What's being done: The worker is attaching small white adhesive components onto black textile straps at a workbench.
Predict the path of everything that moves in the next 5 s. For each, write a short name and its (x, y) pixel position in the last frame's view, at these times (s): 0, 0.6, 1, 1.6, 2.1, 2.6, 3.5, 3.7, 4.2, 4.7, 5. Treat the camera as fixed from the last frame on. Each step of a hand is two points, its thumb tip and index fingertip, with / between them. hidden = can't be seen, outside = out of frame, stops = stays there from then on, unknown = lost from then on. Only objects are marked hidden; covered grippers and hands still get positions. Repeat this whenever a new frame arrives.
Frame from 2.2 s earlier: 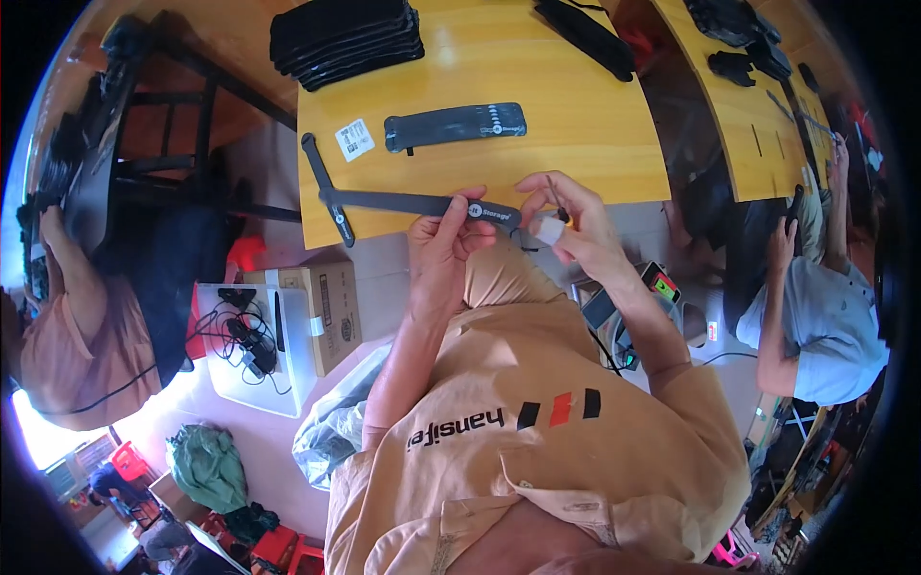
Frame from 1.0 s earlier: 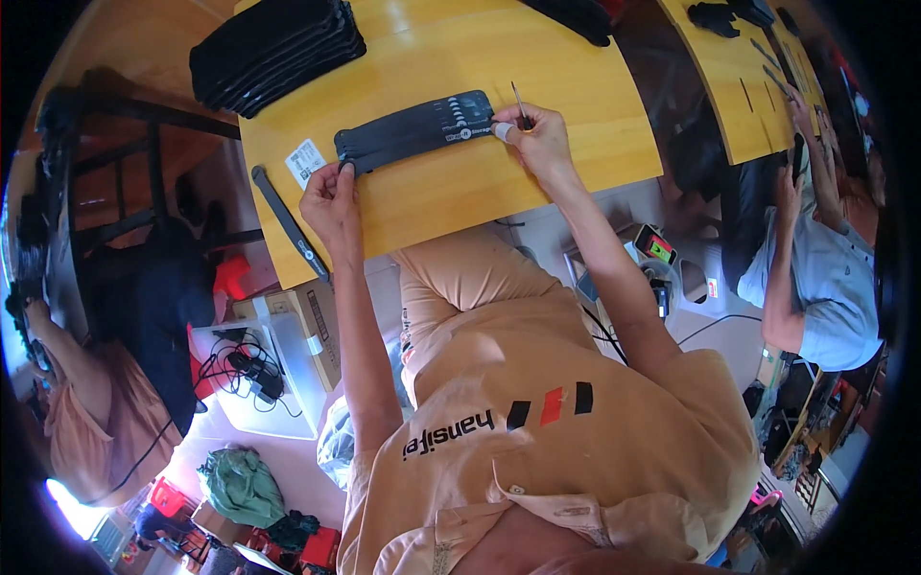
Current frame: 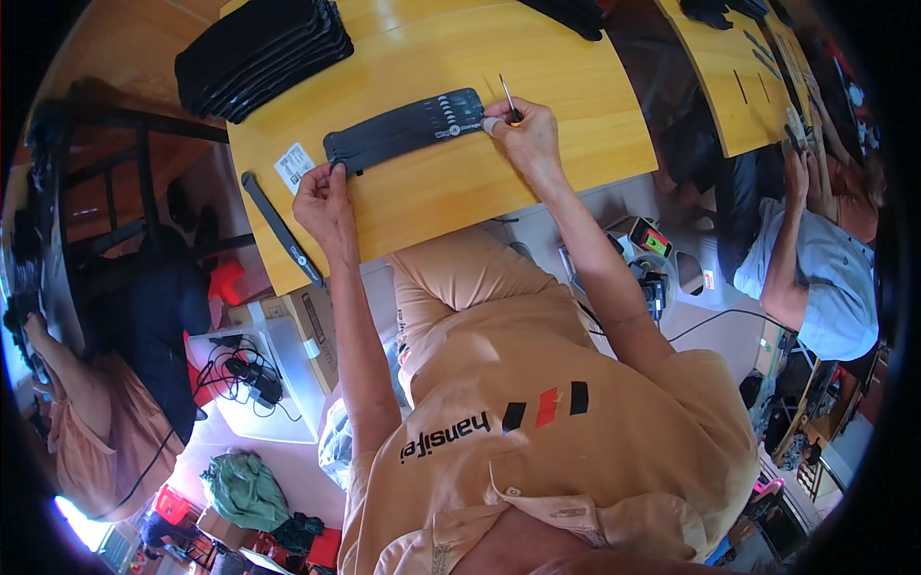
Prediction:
thin bunch of black straps: (278, 227) (278, 227) (278, 227) (278, 227) (278, 227) (278, 227) (278, 227) (278, 227) (278, 227) (274, 217) (269, 247)
small orange-handled screwdriver: (514, 112) (511, 112) (511, 112) (509, 110) (504, 109) (499, 108) (520, 105) stops
left hand: (340, 165)/(336, 167) (338, 163)/(336, 165) (338, 163)/(335, 165) (339, 162)/(338, 166) (339, 161)/(334, 165) (338, 160)/(326, 166) (491, 173)/(438, 116) (493, 171)/(436, 114) (511, 163)/(458, 105) (305, 246)/(270, 247) (303, 254)/(292, 258)
right hand: (488, 121)/(488, 117) (487, 120)/(489, 116) (487, 120)/(488, 117) (487, 120)/(488, 116) (490, 117)/(489, 115) (490, 114)/(490, 113) (497, 110)/(491, 106) (498, 107)/(492, 106) (503, 102)/(496, 102) stops

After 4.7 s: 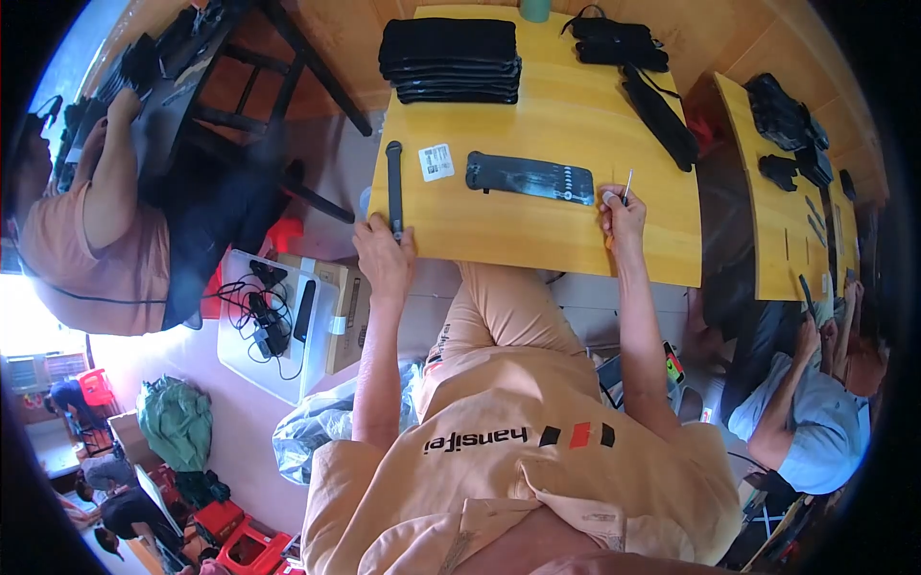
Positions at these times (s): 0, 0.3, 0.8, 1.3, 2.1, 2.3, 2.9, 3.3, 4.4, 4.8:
thin bunch of black straps: (394, 190) (372, 213) (459, 204) (449, 204) (437, 201) (438, 201) (430, 202) (424, 206) (425, 210) (430, 200)
small orange-handled screwdriver: (623, 200) (621, 202) (517, 278) hidden hidden hidden hidden hidden hidden hidden
left hand: (407, 226)/(378, 211) (399, 233)/(385, 233) (480, 229)/(483, 224) stops
right hand: (607, 193)/(602, 188) (606, 194)/(601, 192) (497, 275)/(491, 259) (545, 279)/(529, 240) (552, 288)/(521, 253) (551, 289)/(521, 251) (567, 291)/(525, 254) (552, 287)/(523, 245) (553, 282)/(513, 243) (553, 287)/(512, 252)

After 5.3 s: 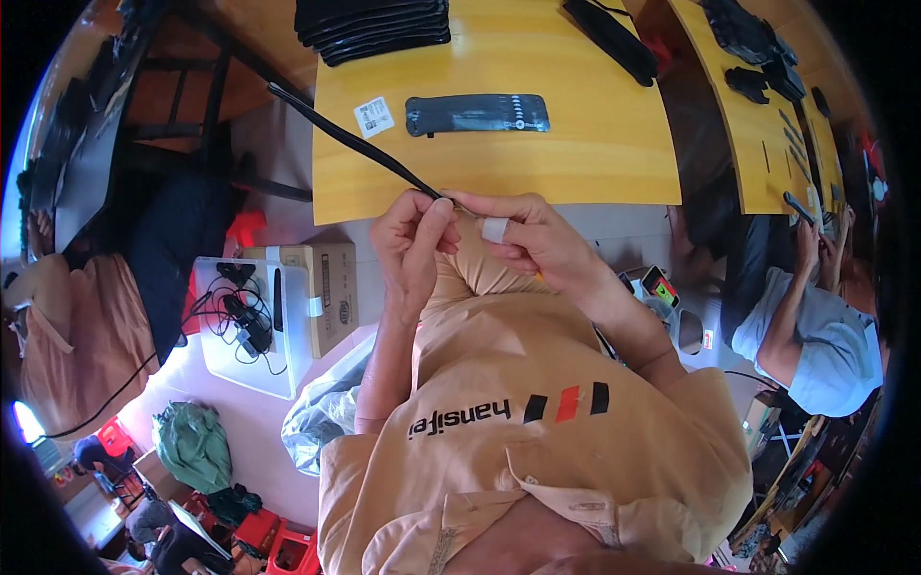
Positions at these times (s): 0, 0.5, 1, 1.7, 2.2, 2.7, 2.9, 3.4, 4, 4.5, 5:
black strap with white logo: hidden hidden hidden hidden hidden hidden hidden hidden hidden (563, 189) (653, 188)
thin bunch of black straps: (360, 145) (369, 141) (357, 144) (372, 139) (395, 164) (451, 177) (461, 176) (477, 195) (470, 191) (420, 257) (269, 189)
small orange-handled screwdriver: (532, 273) (531, 278) (530, 283) (537, 264) (541, 250) (501, 252) (506, 255) (500, 231) (514, 258) (629, 233) (717, 199)
left hand: (442, 200)/(446, 217) (438, 195)/(444, 214) (437, 196)/(440, 221) (450, 197)/(448, 220) (444, 215)/(448, 242) (462, 250)/(459, 278) (469, 258)/(461, 285) (489, 237)/(486, 264) (477, 250)/(483, 282) (319, 288)/(316, 309) (262, 247)/(282, 265)
right hand: (503, 246)/(453, 201) (508, 231)/(458, 187) (490, 238)/(446, 200) (506, 232)/(460, 186) (500, 199)/(470, 179) (493, 268)/(490, 261) (496, 275)/(501, 276) (495, 246)/(499, 264) (490, 275)/(503, 281) (651, 155)/(633, 165) (719, 187)/(720, 206)

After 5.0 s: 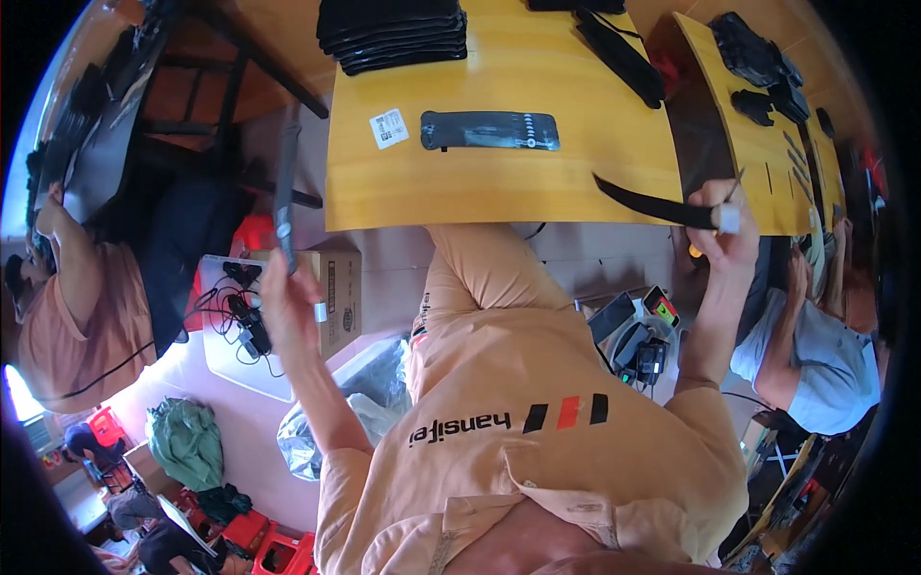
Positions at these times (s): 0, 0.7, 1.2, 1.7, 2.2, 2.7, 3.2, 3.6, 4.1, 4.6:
black strap with white logo: (655, 207) (602, 187) (464, 215) (494, 196) (487, 154) stops
thin bunch of black straps: (285, 194) (356, 171) stops
small orange-handled screwdriver: (715, 218) (707, 226) (603, 220) (600, 201) (583, 161) (576, 155) stops
left hand: (275, 250)/(294, 270) (370, 227)/(379, 255) (501, 210)/(520, 207) (441, 190)/(449, 181) (421, 155)/(421, 153) (420, 148)/(418, 148) stops
right hand: (718, 207)/(718, 225) (669, 217)/(679, 211) (579, 238)/(574, 225) (575, 202)/(570, 197) (556, 160)/(557, 156) stops

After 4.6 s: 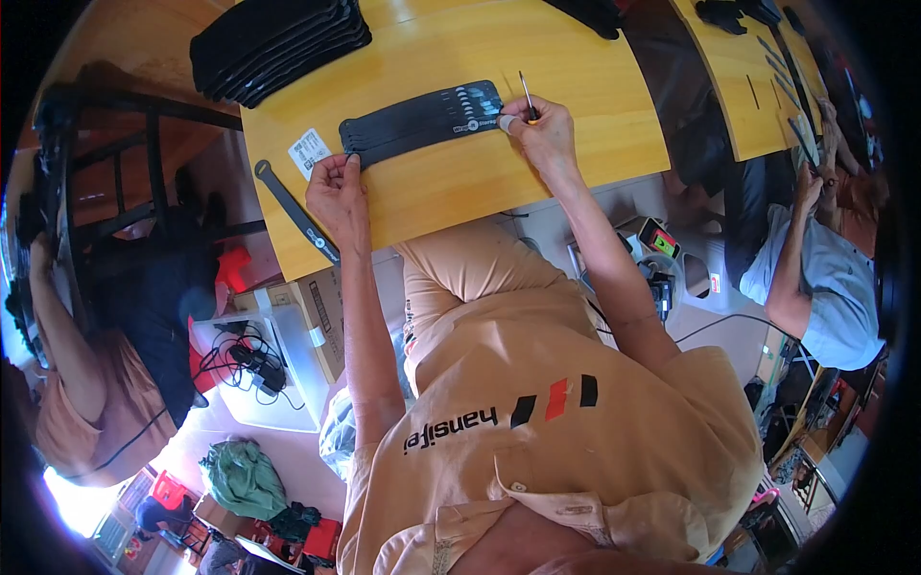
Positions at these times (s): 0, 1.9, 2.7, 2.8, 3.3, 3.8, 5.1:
thin bunch of black straps: (292, 210) (292, 210) (292, 210) (292, 210) (292, 210) (292, 202) (313, 245)
small orange-handled screwdriver: (531, 111) (527, 106) (521, 100) (539, 103) (502, 128) (511, 131) hidden
left hand: (354, 157)/(352, 161) (353, 152)/(349, 159) (348, 153)/(340, 156) (342, 157)/(334, 154) (462, 174)/(435, 129) (324, 218)/(292, 217) (353, 250)/(364, 228)
right hand: (504, 120)/(504, 117) (505, 115)/(506, 112) (518, 104)/(517, 104) (531, 106)/(527, 103) (514, 141)/(503, 123) (520, 143)/(514, 122) (459, 252)/(421, 231)

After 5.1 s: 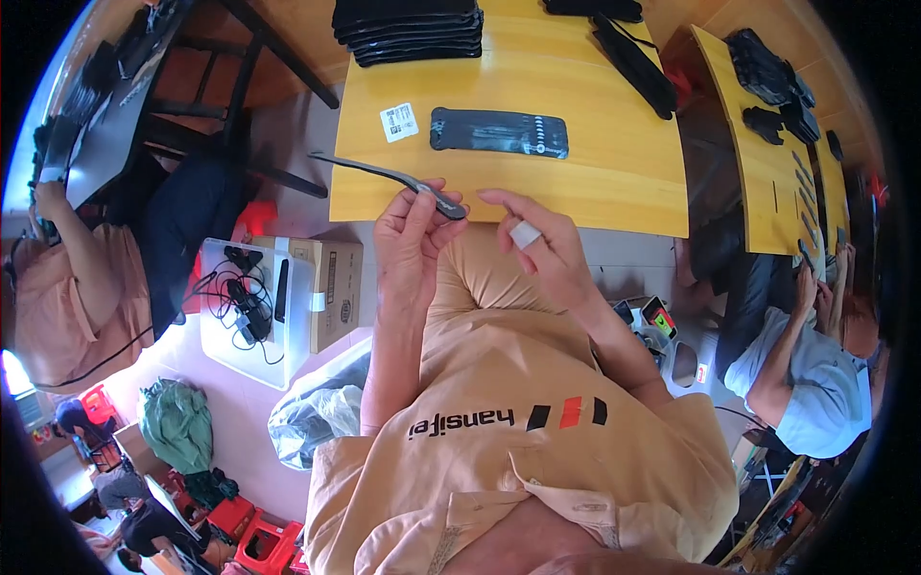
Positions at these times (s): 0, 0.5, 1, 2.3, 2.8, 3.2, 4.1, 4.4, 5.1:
thin bunch of black straps: (393, 175) (389, 177) (383, 174) (389, 197) (396, 193) (398, 185) (370, 209) (375, 194) (452, 241)
small orange-handled screwdriver: hidden hidden hidden hidden hidden hidden hidden (512, 311) (479, 293)
left hand: (426, 192)/(438, 182) (426, 194)/(440, 186) (436, 199)/(441, 187) (441, 235)/(445, 236) (436, 243)/(450, 250) (428, 242)/(444, 251) (424, 232)/(430, 257) (419, 235)/(424, 259) (442, 292)/(435, 326)
right hand: (514, 221)/(489, 196) (519, 256)/(474, 203) (521, 250)/(474, 206) (501, 256)/(452, 222) (491, 262)/(450, 234) (481, 262)/(444, 234) (473, 264)/(434, 229) (474, 274)/(428, 231) (464, 317)/(475, 317)

